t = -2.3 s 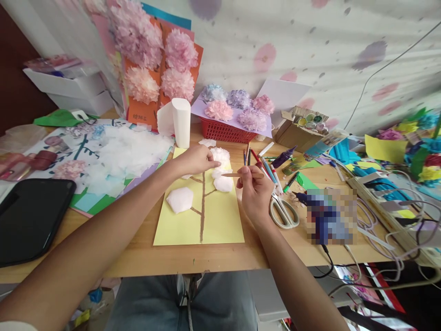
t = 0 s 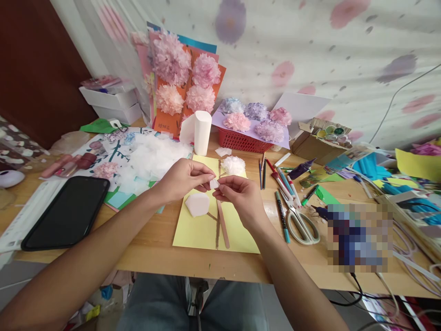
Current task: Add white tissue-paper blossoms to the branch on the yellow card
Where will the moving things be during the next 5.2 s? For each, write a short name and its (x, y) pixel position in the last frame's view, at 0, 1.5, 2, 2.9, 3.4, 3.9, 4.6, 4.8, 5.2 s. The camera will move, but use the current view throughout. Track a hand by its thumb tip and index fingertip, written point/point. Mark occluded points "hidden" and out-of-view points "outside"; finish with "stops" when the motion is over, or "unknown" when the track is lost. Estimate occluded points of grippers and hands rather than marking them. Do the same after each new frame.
wooden craft stick: (223, 224) (223, 224) (223, 224) (223, 224) (222, 219) (235, 203) (256, 179) (255, 179) (262, 180)
small white tissue-paper piece: (214, 184) (218, 185) (217, 190) (224, 178) hidden hidden hidden hidden hidden
left hand: (217, 177)/(217, 180) (219, 183)/(219, 182) (219, 188)/(219, 189) (227, 180)/(222, 183) (231, 191)/(228, 191) unknown
right hand: (217, 185)/(217, 185) (222, 187)/(219, 186) (218, 186)/(222, 187) (237, 177)/(236, 176) (229, 237)/(224, 236) (272, 213)/(264, 215) (264, 175)/(263, 177) (261, 177)/(260, 178) (275, 176)/(273, 180)

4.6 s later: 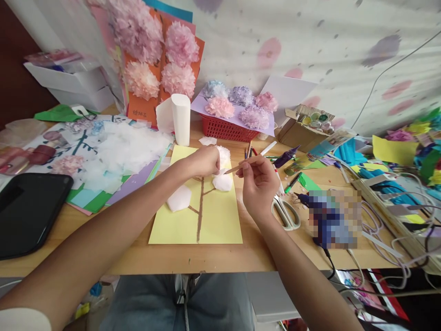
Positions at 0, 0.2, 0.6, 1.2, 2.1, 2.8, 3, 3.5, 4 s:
right hand: (245, 164)/(244, 166) (242, 166)/(241, 167) (256, 164)/(255, 169) (244, 168)/(242, 171) (239, 170)/(237, 173) (238, 171)/(236, 173) (238, 171)/(236, 173) (246, 168)/(244, 171) (238, 171)/(235, 175)

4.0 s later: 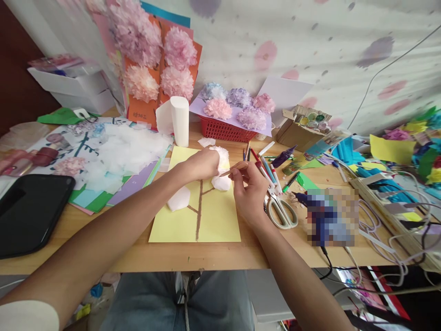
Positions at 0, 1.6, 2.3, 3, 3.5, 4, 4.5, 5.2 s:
wooden craft stick: (229, 172) (237, 171) (218, 197) (197, 224) stops
small white tissue-paper piece: hidden hidden hidden (166, 161) (167, 152) (214, 172) (212, 173) (210, 175)
left hand: (214, 171)/(213, 175) (216, 171)/(214, 175) (179, 138)/(177, 147) (160, 166)/(163, 168) (170, 157)/(172, 159) (217, 176)/(215, 182) (212, 174)/(216, 178) (211, 175)/(212, 181)
right hand: (236, 171)/(233, 174) (245, 168)/(243, 172) (233, 207)/(225, 209) (218, 197)/(207, 194) (215, 165)/(211, 161) (217, 166)/(214, 166) (216, 170)/(213, 169) (215, 174)/(212, 171)

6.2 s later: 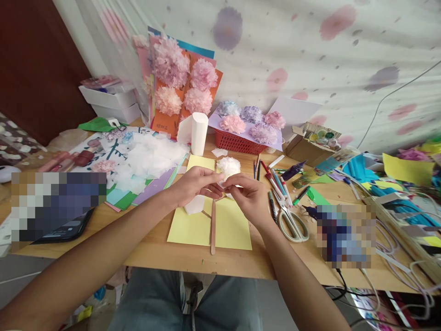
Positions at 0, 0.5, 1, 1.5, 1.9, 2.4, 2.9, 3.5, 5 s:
right hand: (230, 187)/(222, 188) (226, 182)/(226, 182) (224, 184)/(225, 182) (225, 187)/(222, 184) (229, 186)/(225, 184) (229, 184)/(224, 187) (229, 181)/(229, 180) (227, 182)/(225, 184) (234, 183)/(226, 184)

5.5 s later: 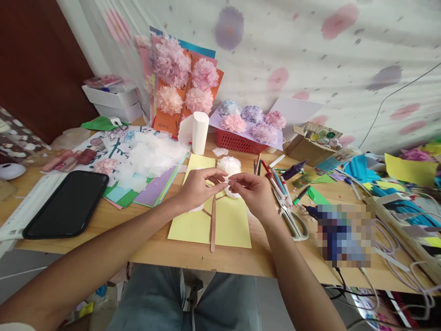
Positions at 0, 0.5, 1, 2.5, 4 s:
wooden craft stick: (213, 225) (213, 225) (213, 223) (262, 178) (259, 181)
small white tissue-paper piece: (227, 182) (226, 184) (230, 179) (239, 181) (238, 181)
left hand: (228, 185)/(228, 177) (227, 182)/(226, 184) (230, 180)/(229, 182) (237, 179)/(238, 182) (238, 179)/(236, 181)
right hand: (229, 182)/(228, 183) (227, 183)/(225, 183) (219, 231)/(214, 228) (261, 180)/(260, 182) (260, 182)/(258, 185)

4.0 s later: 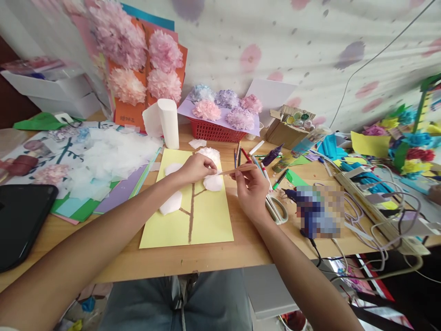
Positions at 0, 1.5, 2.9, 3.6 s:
wooden craft stick: (236, 171) (231, 171) (201, 219) (199, 221)
small white tissue-paper piece: hidden hidden (145, 158) (176, 158)
left hand: (217, 171)/(216, 173) (216, 171)/(216, 174) (143, 158)/(144, 159) (174, 158)/(175, 161)
right hand: (237, 172)/(236, 175) (234, 173)/(233, 176) (211, 206)/(200, 208) (196, 199)/(194, 185)

